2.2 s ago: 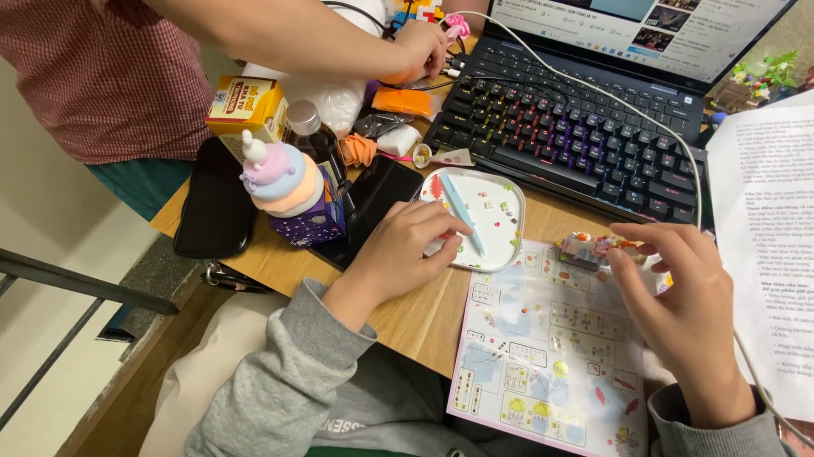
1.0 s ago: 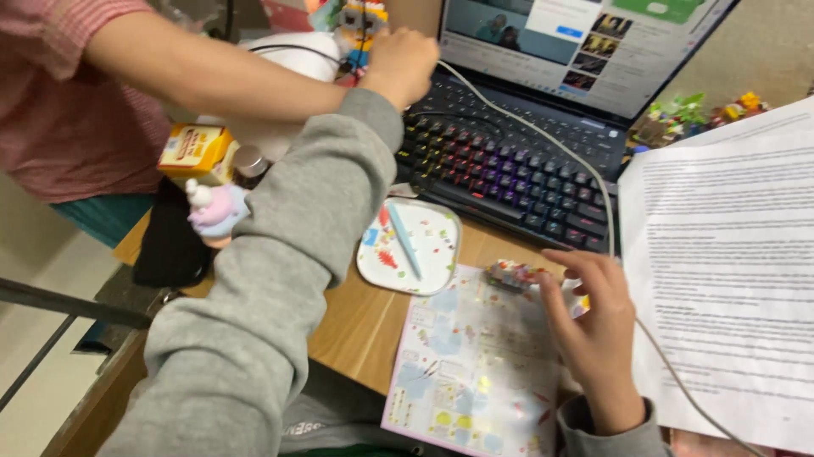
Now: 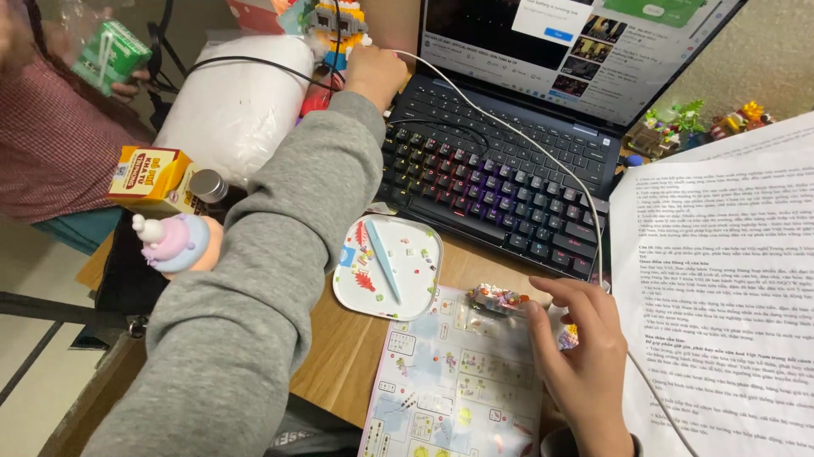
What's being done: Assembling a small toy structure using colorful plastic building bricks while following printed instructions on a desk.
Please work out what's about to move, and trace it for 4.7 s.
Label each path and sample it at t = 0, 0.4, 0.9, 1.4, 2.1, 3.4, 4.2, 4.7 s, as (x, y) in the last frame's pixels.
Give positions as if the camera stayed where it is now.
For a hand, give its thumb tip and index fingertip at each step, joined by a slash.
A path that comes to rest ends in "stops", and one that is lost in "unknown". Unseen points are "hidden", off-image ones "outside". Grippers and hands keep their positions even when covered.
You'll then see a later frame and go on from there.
left hand: (380, 84)/(392, 80) (373, 88)/(385, 90) (375, 75)/(380, 75) (379, 94)/(374, 86) (374, 95)/(374, 83) (368, 106)/(364, 102) (370, 95)/(368, 93) (369, 94)/(370, 98)

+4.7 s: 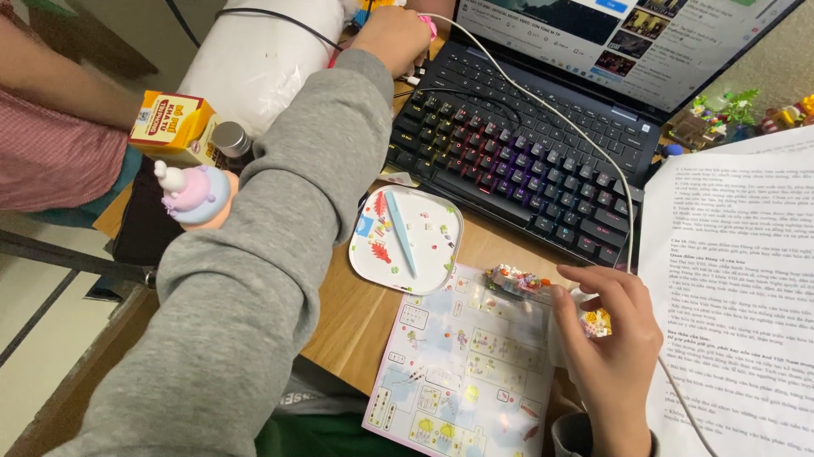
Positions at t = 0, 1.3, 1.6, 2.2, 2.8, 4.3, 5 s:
left hand: (404, 57)/(405, 62) (405, 59)/(410, 53) (405, 59)/(410, 53) (411, 56)/(416, 56) (412, 55)/(420, 60) outside (449, 244)/(446, 246)
right hand: (560, 288)/(561, 274) (569, 287)/(571, 273) (570, 285)/(571, 272) (570, 282)/(572, 269) (578, 278)/(579, 267) (582, 274)/(579, 262) (561, 285)/(569, 262)

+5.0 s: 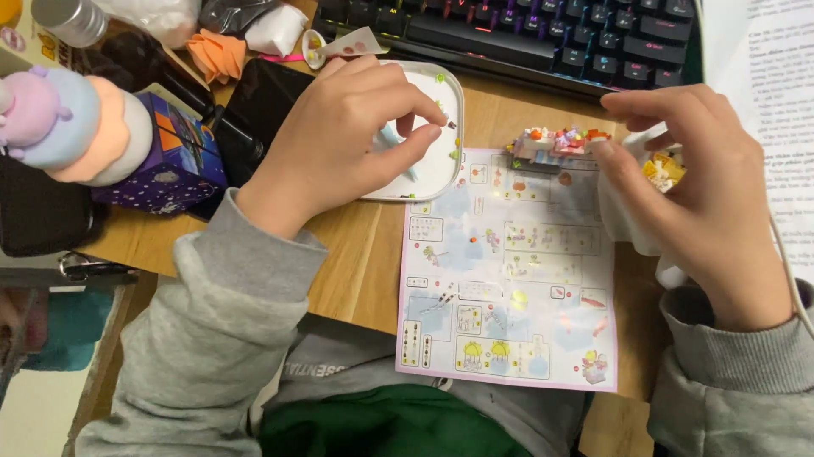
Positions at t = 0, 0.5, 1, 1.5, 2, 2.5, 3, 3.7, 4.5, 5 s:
left hand: (434, 127)/(431, 132) (424, 153)/(416, 136) (419, 200)/(407, 167) (404, 188)/(410, 150) (380, 159)/(397, 135) (407, 199)/(397, 193) (402, 198)/(392, 194) (369, 129)/(371, 135) (370, 128)/(368, 140) (359, 118)/(356, 131)
right hand: (602, 145)/(607, 109) (609, 163)/(605, 163) (531, 237)/(535, 230) (488, 251)/(481, 228) (544, 231)/(550, 228) (492, 277)/(481, 252) (486, 269)/(483, 256) (494, 240)/(499, 230) (503, 226)/(490, 211) (490, 237)/(485, 228)

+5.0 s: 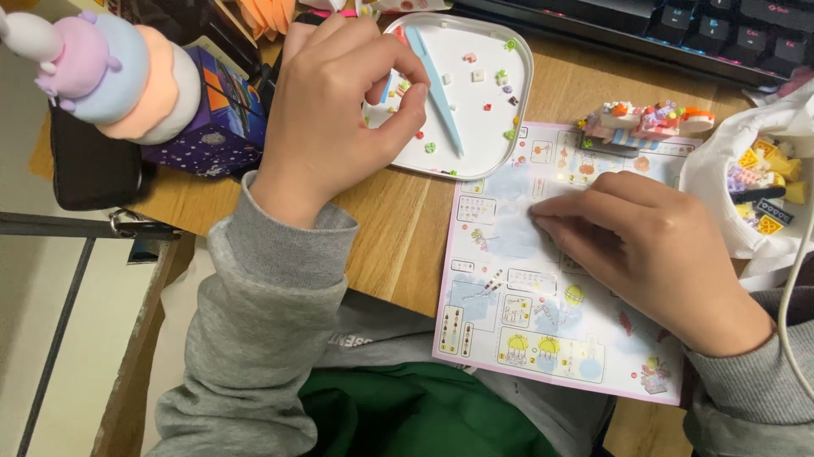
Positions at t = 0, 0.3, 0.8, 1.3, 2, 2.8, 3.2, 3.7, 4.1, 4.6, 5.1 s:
white rounded square tray: (453, 96) (453, 96) (453, 96) (450, 100) (433, 158) (432, 128) (437, 153) (433, 155) (436, 159) (446, 120) (462, 97)
left hand: (414, 82)/(411, 98) (412, 81)/(410, 93) (329, 13)/outside (353, 52)/(379, 20) (347, 205)/(357, 203) (352, 168)/(362, 174) (318, 150)/(350, 146) (374, 186)/(357, 199) (344, 172)/(348, 178) (377, 94)/(363, 89) (387, 57)/(377, 66)
right hand: (547, 224)/(543, 214) (548, 222)/(540, 206) (553, 222)/(542, 202) (563, 221)/(545, 203) (565, 220)/(547, 205) (557, 219)/(547, 205) (558, 218)/(544, 205) (559, 222)/(549, 208) (560, 225)/(551, 213) (561, 226)/(552, 214) (556, 220)/(555, 213)

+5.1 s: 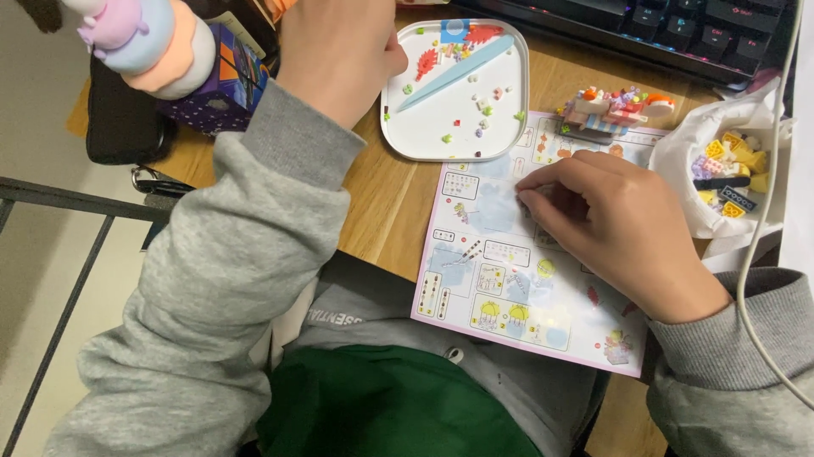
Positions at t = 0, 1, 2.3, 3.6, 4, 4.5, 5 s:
tiny orange and white brick: hidden (550, 159) (527, 199) stops
left hand: (386, 47)/(375, 53) (535, 156)/(547, 164) (453, 31)/(452, 53) (455, 40)/(450, 48) (463, 50)/(452, 53) (457, 57)/(451, 60) (457, 34)/(421, 60)
right hand: (529, 199)/(528, 193) (549, 156)/(568, 150) (546, 200)/(554, 193) stops

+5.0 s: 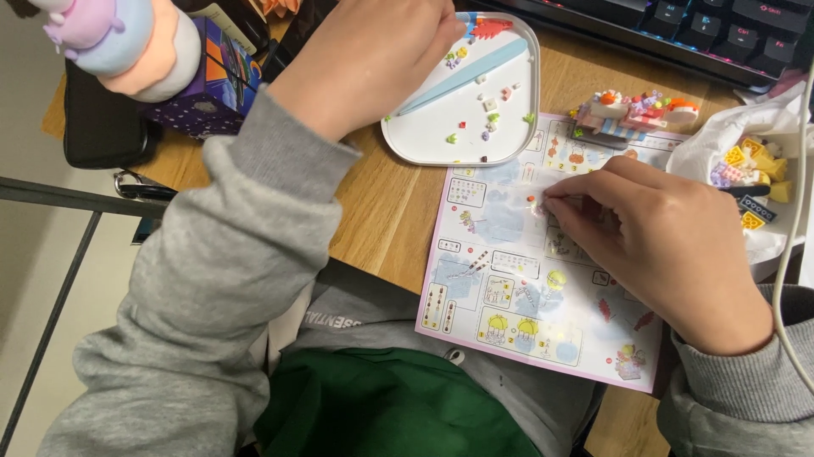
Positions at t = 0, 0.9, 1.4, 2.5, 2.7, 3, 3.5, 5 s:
light blue tweezers: (464, 76) (464, 76) (464, 76) (464, 76) (473, 65) outside (376, 27) (374, 44)
left hand: (458, 23)/(419, 51) (470, 197)/(454, 208) (496, 201)/(476, 206) (441, 108)/(453, 101) (416, 74)/(450, 63) (400, 16)/outside (333, 63)/(348, 48) (439, 176)/(425, 165)
right hand: (555, 201)/(559, 197) (553, 202)/(563, 195) (556, 201)/(559, 195) (557, 202)/(556, 196) (558, 202)/(557, 195) (558, 202)/(556, 196) (552, 200)/(554, 191) (574, 187)/(573, 180)

